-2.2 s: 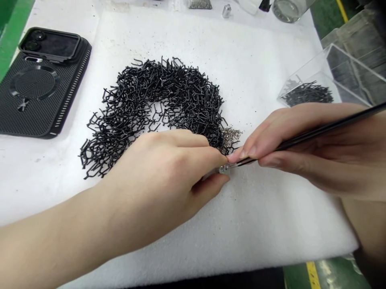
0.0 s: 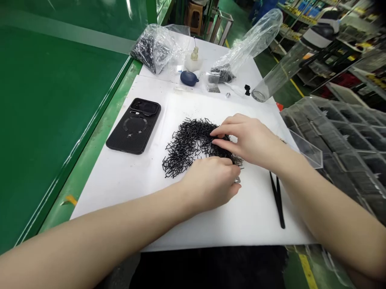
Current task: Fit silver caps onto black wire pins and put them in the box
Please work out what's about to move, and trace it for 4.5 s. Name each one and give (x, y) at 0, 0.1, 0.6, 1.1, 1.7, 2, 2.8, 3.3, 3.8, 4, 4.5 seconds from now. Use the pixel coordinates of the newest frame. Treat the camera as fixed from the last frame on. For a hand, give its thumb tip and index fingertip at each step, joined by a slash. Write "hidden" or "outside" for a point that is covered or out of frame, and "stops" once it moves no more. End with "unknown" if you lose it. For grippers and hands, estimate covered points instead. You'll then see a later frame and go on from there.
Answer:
small silver metal block: (237, 181) (238, 181) (241, 180) (244, 156) (246, 150) (245, 142) (249, 143) (249, 144) (250, 147) (250, 149) (253, 149)
black wire pin: hidden (213, 139) (255, 136) (258, 142) (262, 145) (265, 145) (257, 146) (256, 147) (258, 149) (259, 152) (262, 151)
left hand: (234, 186)/(229, 181) (234, 185)/(230, 181) (240, 184)/(238, 183) (246, 164)/(255, 154) (253, 168)/(255, 147) (253, 149)/(249, 137) (269, 150)/(251, 138) (268, 150)/(250, 138) (269, 154)/(252, 143) (264, 159)/(254, 145) (278, 158)/(254, 147)
right hand: (214, 140)/(210, 140) (215, 139)/(212, 143) (246, 140)/(249, 135) (252, 145)/(259, 142) (260, 147)/(268, 145) (259, 147)/(271, 150) (254, 145)/(260, 139) (250, 147)/(252, 146) (253, 149)/(262, 148) (251, 152)/(264, 149) (232, 164)/(251, 138)

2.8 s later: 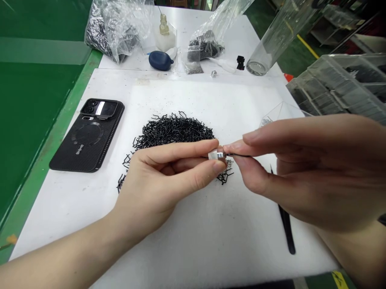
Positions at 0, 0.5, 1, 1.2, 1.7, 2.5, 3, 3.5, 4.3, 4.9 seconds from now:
small silver metal block: (216, 156) (216, 156) (219, 161) (220, 164) (220, 167) (214, 154) (224, 181) (237, 215) stops
black wire pin: (233, 155) (232, 156) (237, 161) (238, 165) (238, 167) (262, 142) (254, 137) (252, 140) (250, 142) (258, 140)
left hand: (246, 168)/(222, 143) (246, 167)/(221, 143) (249, 174)/(224, 152) (244, 179)/(226, 157) (263, 187)/(225, 161) (236, 160)/(218, 137) (223, 208)/(228, 218) (228, 194)/(259, 149) (213, 184)/(258, 153) (213, 178)/(257, 148)
right hand: (232, 152)/(234, 146) (224, 158)/(226, 155) (230, 157)/(240, 160) (230, 162)/(241, 164) (198, 186)/(214, 150) (249, 142)/(277, 138) (249, 139)/(265, 130) (239, 144)/(261, 133) (237, 145)/(256, 136) (240, 145)/(264, 136)

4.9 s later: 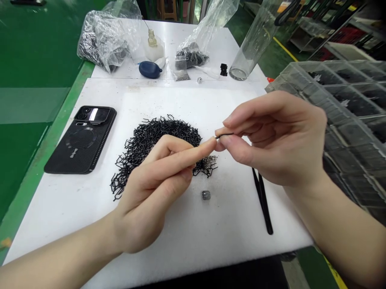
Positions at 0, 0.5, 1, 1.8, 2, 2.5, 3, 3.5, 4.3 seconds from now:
black tweezers: (263, 198) (263, 198) (263, 198) (326, 191) (244, 117) (252, 149) (253, 146) (252, 147) (250, 148)
small silver metal block: (206, 194) (206, 194) (205, 191) (208, 190) (207, 190) (206, 187) stops
black wire pin: (224, 135) (230, 125) (271, 113) hidden hidden hidden hidden hidden hidden
left hand: (190, 167)/(220, 140) (190, 165)/(222, 146) (203, 190)/(215, 189) (207, 188)/(210, 189) (207, 188)/(208, 189) (204, 184)/(201, 198) (206, 183)/(196, 198) (205, 179)/(196, 197) (203, 181)/(196, 198)
right hand: (214, 140)/(225, 131) (222, 131)/(236, 109) (269, 118)/(273, 118) (262, 138)/(258, 142) (237, 129)/(220, 129) (219, 163)/(211, 162) (217, 163)/(215, 162) stops

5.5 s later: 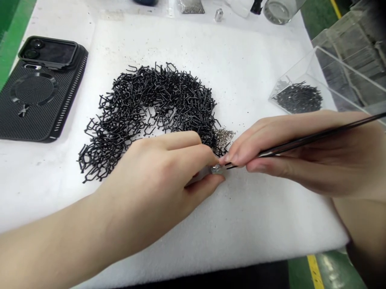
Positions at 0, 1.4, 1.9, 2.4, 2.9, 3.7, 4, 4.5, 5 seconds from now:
black tweezers: (305, 140) (315, 118) (316, 109) (313, 115) (303, 137) (296, 149) (297, 147) (297, 151) (295, 150)
left hand: (213, 167)/(208, 170) (213, 166)/(203, 173) (213, 166)/(207, 170) (207, 164)/(202, 176) (213, 164)/(202, 172) (214, 166)/(203, 176) (214, 169)/(201, 177) (211, 166)/(204, 173) (211, 166)/(204, 174)
right hand: (235, 167)/(234, 170) (242, 147)/(241, 144) (234, 138)/(236, 144) (235, 141)/(234, 145) (241, 168)/(240, 166) (237, 174)/(234, 173) (237, 175)/(235, 173) (236, 175)/(234, 179) (235, 173)/(234, 176)

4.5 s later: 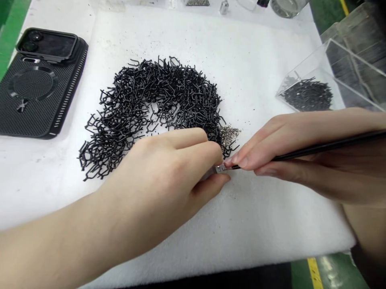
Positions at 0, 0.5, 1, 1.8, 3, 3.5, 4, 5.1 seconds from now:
black tweezers: (311, 149) (310, 149) (310, 148) (307, 149) (310, 147) (312, 144) (331, 105) (318, 116)
right hand: (243, 174)/(241, 178) (242, 172)/(241, 175) (243, 172)/(242, 174) (243, 174)/(246, 175) (242, 169)/(238, 171) (241, 169)/(240, 171) (242, 143)/(246, 142) (239, 139)/(239, 138)

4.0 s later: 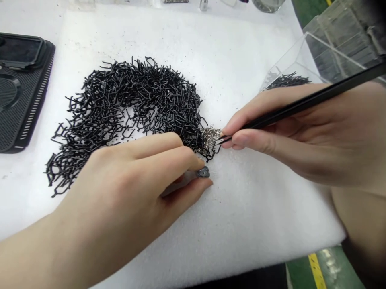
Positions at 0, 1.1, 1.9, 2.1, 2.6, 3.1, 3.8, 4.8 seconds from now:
black tweezers: (305, 104) (294, 115) (295, 113) (295, 111) (294, 116) (295, 133) (284, 148) (285, 150)
left hand: (198, 167)/(194, 176) (200, 166)/(192, 180) (197, 169)/(196, 177) (194, 167)/(191, 177) (196, 168)/(192, 178) (200, 167)/(185, 181) (199, 168)/(190, 179) (199, 169)/(190, 179)
right hand: (221, 146)/(226, 145) (220, 141)/(220, 140) (222, 142)/(221, 140) (221, 142)/(220, 140) (219, 144)/(221, 141) (227, 163)/(228, 163) (220, 171)/(216, 174) (223, 178)/(222, 180)

